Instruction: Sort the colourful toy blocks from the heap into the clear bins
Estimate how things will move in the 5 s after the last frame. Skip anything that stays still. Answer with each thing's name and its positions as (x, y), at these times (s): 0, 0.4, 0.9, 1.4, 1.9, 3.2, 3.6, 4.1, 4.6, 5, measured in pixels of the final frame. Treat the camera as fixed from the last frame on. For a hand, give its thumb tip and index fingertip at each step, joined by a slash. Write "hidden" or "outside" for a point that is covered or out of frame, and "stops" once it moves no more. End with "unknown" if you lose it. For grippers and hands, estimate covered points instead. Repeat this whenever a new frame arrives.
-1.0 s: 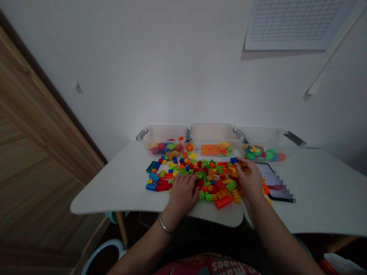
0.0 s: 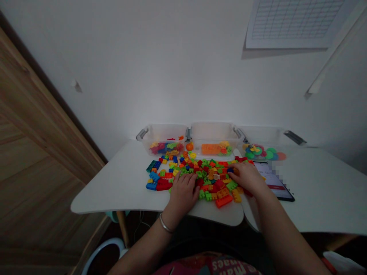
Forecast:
small blue block: (231, 170) (232, 156) (237, 135) (230, 142) hidden (229, 150) stops
bright orange block: hidden hidden hidden hidden (232, 164) (233, 166) (243, 139) (227, 136) (223, 150) (223, 150)
right hand: (230, 172)/(228, 168) (231, 158)/(233, 155) (237, 137)/(236, 130) (235, 139)/(229, 136) (234, 145)/(231, 140) (229, 166)/(229, 165) (244, 145)/(245, 145) (229, 138)/(227, 138) (226, 142)/(225, 138) (232, 153)/(229, 151)

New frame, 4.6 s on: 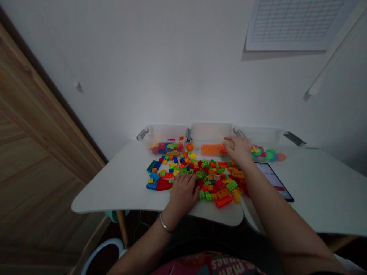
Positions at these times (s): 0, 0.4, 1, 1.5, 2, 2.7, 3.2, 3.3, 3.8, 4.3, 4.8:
small green block: hidden hidden (225, 168) (226, 168) (233, 146) (231, 142) hidden hidden hidden hidden hidden
right hand: (226, 143)/(225, 139) (231, 154)/(229, 152) (225, 168)/(224, 168) (226, 167)/(225, 168) (237, 147)/(236, 148) (234, 139)/(232, 140) (234, 141)/(231, 139) (234, 143)/(231, 139) (228, 162)/(226, 163) stops

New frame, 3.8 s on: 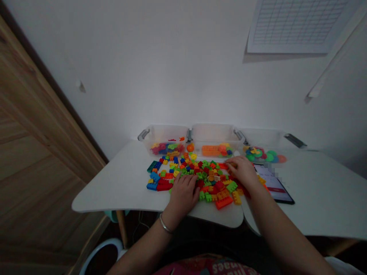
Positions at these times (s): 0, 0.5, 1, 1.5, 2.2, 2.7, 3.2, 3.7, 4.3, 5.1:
red-orange block: (222, 166) (222, 166) (222, 162) (230, 150) (224, 148) (224, 148) (224, 148) (224, 148) (224, 148) hidden
small light orange block: hidden hidden hidden hidden hidden hidden hidden (222, 175) (223, 174) (224, 139)
right hand: (228, 164)/(226, 164) (227, 167)/(225, 168) (227, 164)/(225, 166) (233, 154)/(231, 154) (226, 140)/(224, 140) (227, 143)/(224, 142) (224, 169)/(220, 169) (221, 177)/(222, 175) (226, 172)/(225, 173) (228, 138)/(227, 139)

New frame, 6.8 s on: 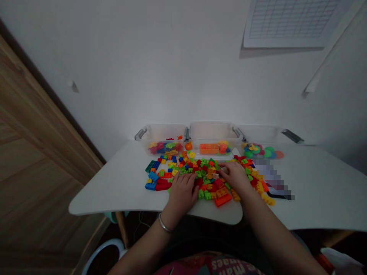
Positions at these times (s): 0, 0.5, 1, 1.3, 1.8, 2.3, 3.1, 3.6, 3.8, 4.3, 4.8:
small lime green block: hidden hidden hidden (197, 173) (191, 170) (171, 136) hidden hidden hidden hidden hidden
small yellow block: (192, 154) (192, 154) (192, 154) (192, 154) (192, 154) (192, 154) (192, 154) (192, 154) (193, 154) (193, 153) (189, 143)
left hand: (197, 186)/(197, 176) (196, 186)/(198, 176) (198, 185)/(198, 174) (199, 176)/(199, 167) (197, 167)/(198, 167) (171, 137)/(171, 136) (180, 143)/(182, 140) (191, 160)/(196, 156) (190, 161)/(196, 157) (195, 158)/(197, 158) (184, 142)/(189, 142)
right hand: (219, 170)/(219, 166) (222, 169)/(219, 166) (221, 166)/(219, 163) (209, 174)/(207, 169) (219, 177)/(216, 171) (233, 178)/(228, 174) (235, 176)/(231, 174) stops

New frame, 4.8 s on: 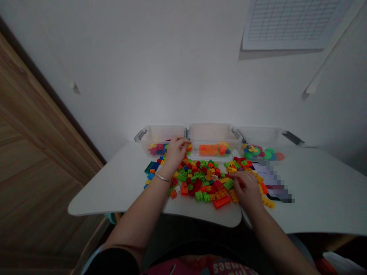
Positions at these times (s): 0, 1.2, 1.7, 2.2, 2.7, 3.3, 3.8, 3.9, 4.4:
small lime green block: (189, 155) (189, 155) (189, 155) (190, 156) (189, 158) (177, 137) (175, 139) (174, 140) hidden
left hand: (184, 144)/(189, 144) (183, 148)/(187, 146) (189, 161)/(191, 159) (189, 162)/(191, 162) (187, 160)/(192, 158) (178, 140)/(178, 132) (174, 141)/(176, 136) (174, 141)/(176, 135) (171, 144)/(176, 140)

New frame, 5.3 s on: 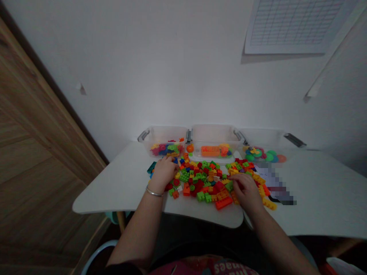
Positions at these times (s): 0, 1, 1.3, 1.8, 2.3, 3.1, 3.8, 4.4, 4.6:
small dark blue block: hidden (177, 160) (178, 155) (169, 142) (171, 143) hidden hidden hidden hidden
small lime green block: hidden hidden hidden hidden hidden hidden (169, 157) (185, 154) (179, 138)
left hand: (176, 170)/(177, 171) (178, 169)/(178, 168) (177, 158)/(179, 156) (171, 142)/(173, 141) (175, 141)/(175, 141) (167, 149)/(168, 150) (169, 160)/(168, 159) (183, 155)/(182, 153) (179, 141)/(179, 138)

